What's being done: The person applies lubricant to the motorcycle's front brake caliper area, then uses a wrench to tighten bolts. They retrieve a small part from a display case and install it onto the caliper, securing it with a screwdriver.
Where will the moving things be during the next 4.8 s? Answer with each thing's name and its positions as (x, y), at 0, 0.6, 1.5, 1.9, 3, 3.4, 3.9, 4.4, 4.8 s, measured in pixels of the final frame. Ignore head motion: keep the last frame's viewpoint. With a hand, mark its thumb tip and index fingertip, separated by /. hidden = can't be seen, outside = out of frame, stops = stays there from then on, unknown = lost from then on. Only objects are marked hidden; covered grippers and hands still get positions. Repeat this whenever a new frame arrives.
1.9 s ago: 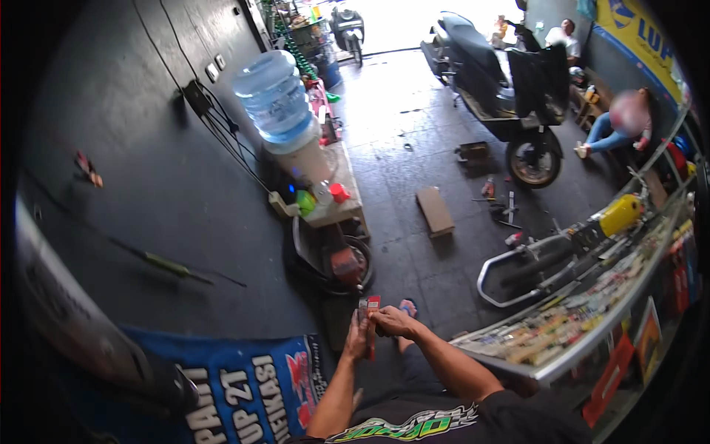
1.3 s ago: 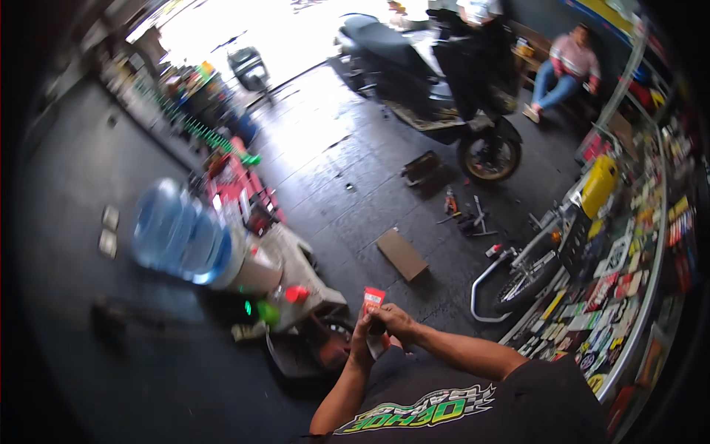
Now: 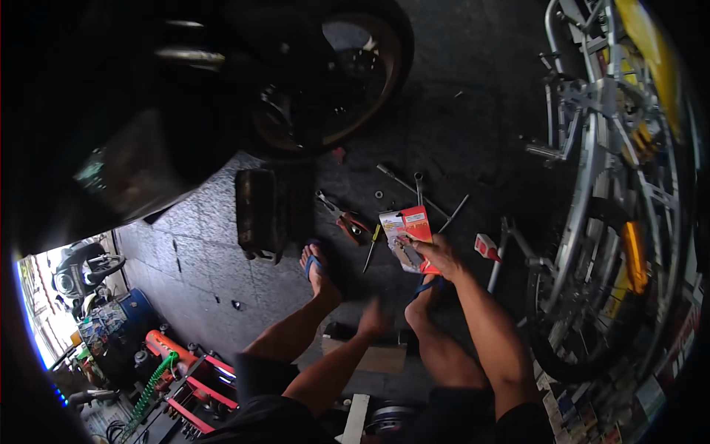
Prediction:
red and white brake pad package: (407, 238) (400, 200) (459, 258) (457, 311) stops
small white grease tub: hidden hidden (420, 233) (456, 249) (428, 243) stops
left hand: (391, 315)/(382, 297) (398, 303)/(394, 303) (412, 214)/(423, 207) (445, 239)/(448, 231) (259, 337)/(258, 329) (262, 435)/(269, 441) (249, 416)/(255, 419) (256, 426)/(262, 432) (258, 431)/(263, 437)
right hand: (415, 244)/(412, 245) (412, 198)/(404, 196) (488, 231)/(485, 217) (475, 249)/(469, 240) (494, 390)/(509, 386) (441, 407)/(445, 404) (448, 323)/(455, 301) (374, 265)/(373, 251) (359, 277)/(359, 264)

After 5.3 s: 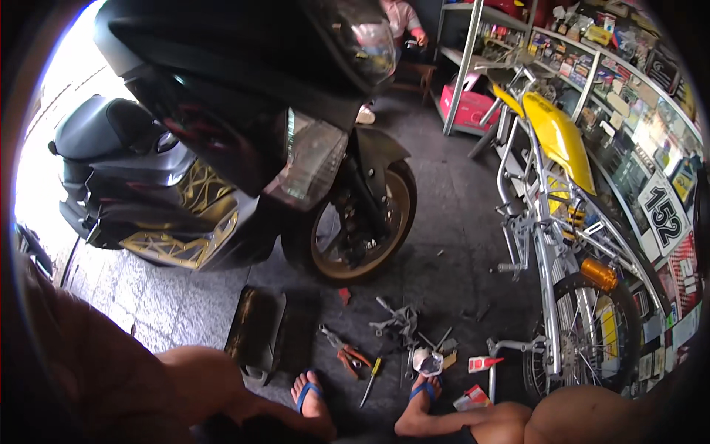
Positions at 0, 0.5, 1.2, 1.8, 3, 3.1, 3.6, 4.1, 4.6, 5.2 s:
dark metal caliper bracket: (477, 314) (477, 314) (477, 314) (474, 318) (449, 324) (447, 330) (451, 340) (438, 334) (426, 270) (375, 240)
left hand: (396, 415)/(433, 375) (422, 411)/(458, 371) (360, 193)/(342, 176) (335, 243)/(318, 233) (439, 322)/(446, 322) (439, 329)/(445, 327) (449, 339)/(455, 335) (437, 316)/(441, 322) (357, 239)/(343, 235) (331, 240)/(350, 237)
right hand: (364, 379)/(362, 368) (448, 358)/(446, 343) (516, 292)/(516, 281) (470, 321)/(476, 326) (460, 336)/(472, 334) (460, 339)/(472, 336) (467, 348)/(471, 337) (458, 339)/(458, 332) (435, 281)/(438, 275) (374, 244)/(378, 233)

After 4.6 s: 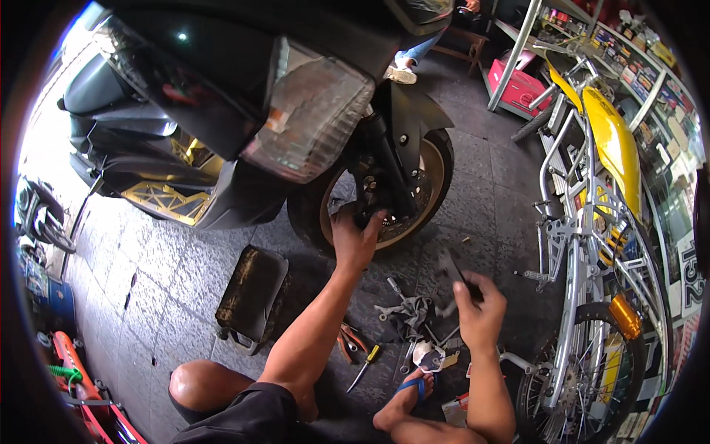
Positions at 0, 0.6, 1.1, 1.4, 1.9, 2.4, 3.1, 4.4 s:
dark metal caliper bracket: (455, 277) (399, 230) (393, 230) (393, 231) (388, 234) (389, 235) (394, 236) (397, 227)
black brake caliper: (367, 211) (372, 233) (371, 236) (371, 236) (368, 235) (367, 236) (375, 237) (386, 238)
left hand: (381, 214)/(364, 206) (348, 212)/(372, 210) (350, 212)/(373, 213) (350, 210)/(374, 209) (348, 212)/(372, 205) (350, 211)/(373, 207) (355, 208)/(377, 208) (364, 207)/(378, 209)
right hand: (461, 286)/(466, 279) (398, 228)/(405, 216) (392, 230)/(398, 216) (392, 229)/(399, 216) (389, 231)/(395, 218) (388, 232)/(394, 220) (391, 237)/(397, 221) (390, 237)/(400, 221)

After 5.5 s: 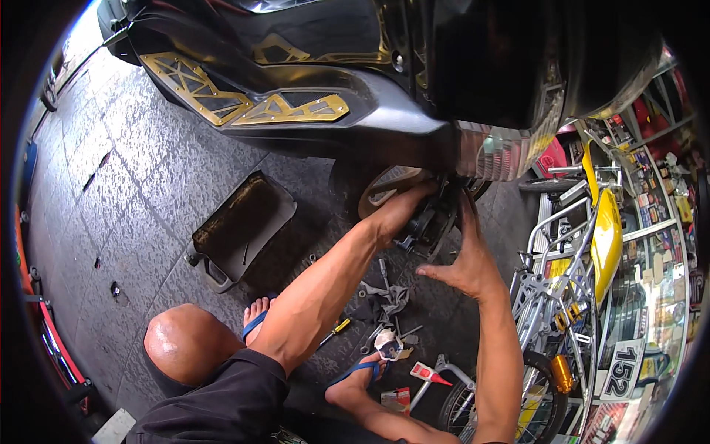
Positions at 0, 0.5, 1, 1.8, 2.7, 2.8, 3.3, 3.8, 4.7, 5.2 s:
right hand: (424, 269)/(466, 190) (423, 268)/(461, 193) (424, 270)/(462, 198) (426, 271)/(468, 201) (431, 274)/(477, 208) (430, 272)/(474, 205) (426, 269)/(473, 203) (423, 270)/(471, 203) (422, 269)/(467, 202) (423, 268)/(464, 199)

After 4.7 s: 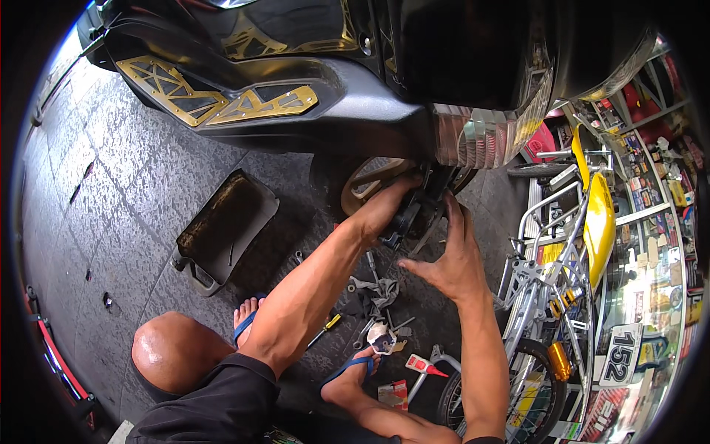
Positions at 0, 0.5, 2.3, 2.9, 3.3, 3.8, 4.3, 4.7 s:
dark metal caliper bracket: (428, 230) (426, 229) (414, 224) (383, 210) (380, 209) (376, 221) (386, 211) (391, 214)
left hand: (419, 175)/(434, 190) (418, 176)/(434, 189) (416, 180)/(429, 184) (399, 174)/(422, 191) (401, 167)/(424, 176) (397, 189)/(405, 159) (396, 175)/(405, 158) (396, 173)/(427, 181)
right hand: (407, 263)/(451, 191) (408, 261)/(448, 188) (391, 253)/(431, 180) (421, 349)/(432, 336) (374, 395)/(380, 387) (450, 330)/(439, 325) (378, 368)/(388, 356) (362, 311)/(376, 297)

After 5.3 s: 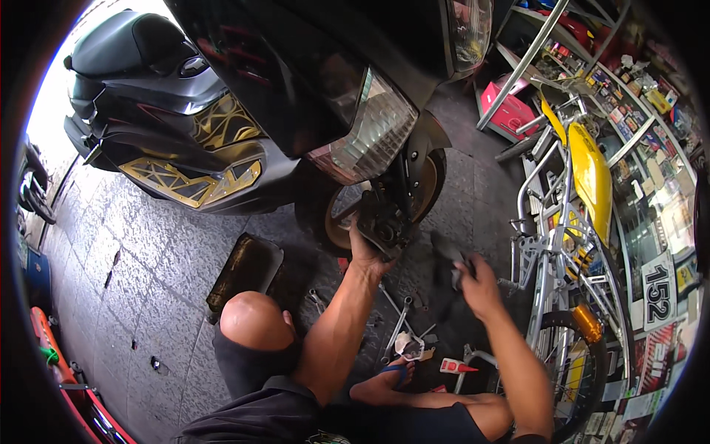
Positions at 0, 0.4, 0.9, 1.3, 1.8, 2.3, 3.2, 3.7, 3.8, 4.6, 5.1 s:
dark metal caliper bracket: (371, 235) (374, 239) (383, 239) (373, 238) (366, 230) (366, 231) (370, 239) (369, 239) (363, 236) (354, 230) (354, 231)
black brake caliper: (387, 229) (394, 232) (402, 234) (385, 239) (377, 228) (380, 226) (383, 236) (384, 240) (381, 241) stops
dirty grey rag: (453, 264) (407, 288) (410, 258) (377, 312) (338, 353) (343, 355) (343, 355) (343, 355) (343, 355) hidden hidden
brass-backed brake pad: (432, 338) (432, 338) (432, 338) (432, 338) (432, 338) (432, 338) (434, 319) (410, 286) (386, 283) (363, 258) (365, 251)
left hand: (360, 203)/(390, 194) (359, 206)/(391, 200) (369, 210)/(398, 207) (363, 204)/(385, 215) (362, 197)/(371, 203) (362, 194)/(373, 202) stops
right hand: (456, 263)/(461, 257) (423, 282)/(430, 273) (410, 245)/(414, 235) (382, 302)/(385, 300) (330, 346)/(340, 345) (436, 346)/(436, 354) (439, 309)/(438, 311) (413, 299)/(421, 281) (402, 299)/(406, 287) (376, 277)/(375, 275) (377, 271)/(375, 270)

